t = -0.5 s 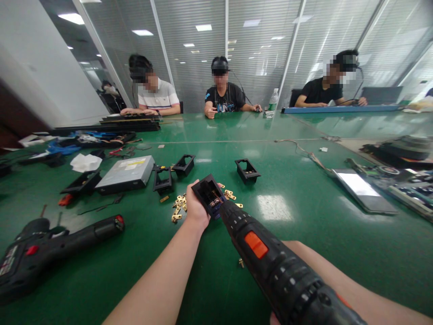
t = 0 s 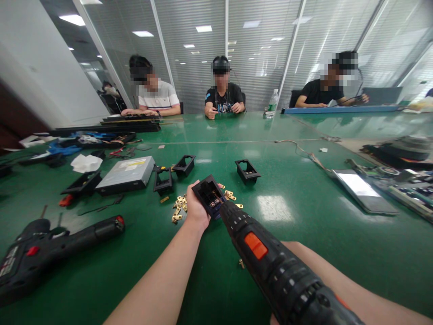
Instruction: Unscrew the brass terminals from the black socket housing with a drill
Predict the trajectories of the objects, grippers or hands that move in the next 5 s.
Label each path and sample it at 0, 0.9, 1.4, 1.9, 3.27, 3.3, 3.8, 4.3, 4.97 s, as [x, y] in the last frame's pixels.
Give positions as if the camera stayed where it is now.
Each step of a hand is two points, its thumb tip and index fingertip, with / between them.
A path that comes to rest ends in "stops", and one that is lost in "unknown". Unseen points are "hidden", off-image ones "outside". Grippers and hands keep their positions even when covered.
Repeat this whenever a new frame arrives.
black cordless drill with orange switch: [275, 267] [272, 268] [268, 267] [264, 264] [276, 257] [276, 257] [274, 257] [275, 258] [277, 259]
right hand: outside/[260, 293] [259, 319]/[259, 298] [250, 311]/[250, 289] [257, 324]/[247, 290] outside/[263, 269] outside/[263, 269] outside/[250, 257] outside/[256, 258] outside/[258, 257]

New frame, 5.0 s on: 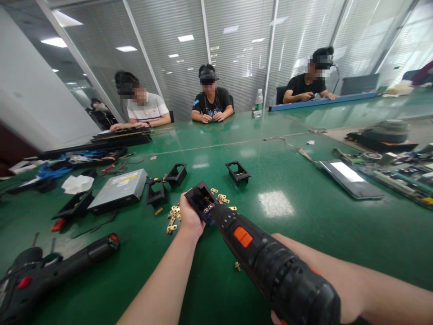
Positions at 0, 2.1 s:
right hand: outside/[246, 260] outside/[242, 297]

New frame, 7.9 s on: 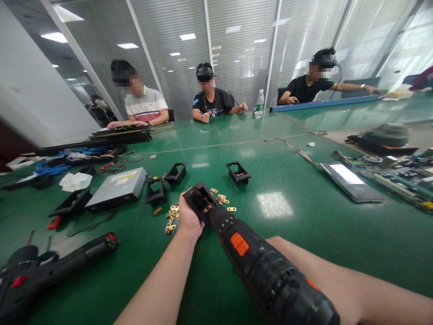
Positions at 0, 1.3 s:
right hand: outside/[249, 291] outside/[254, 299]

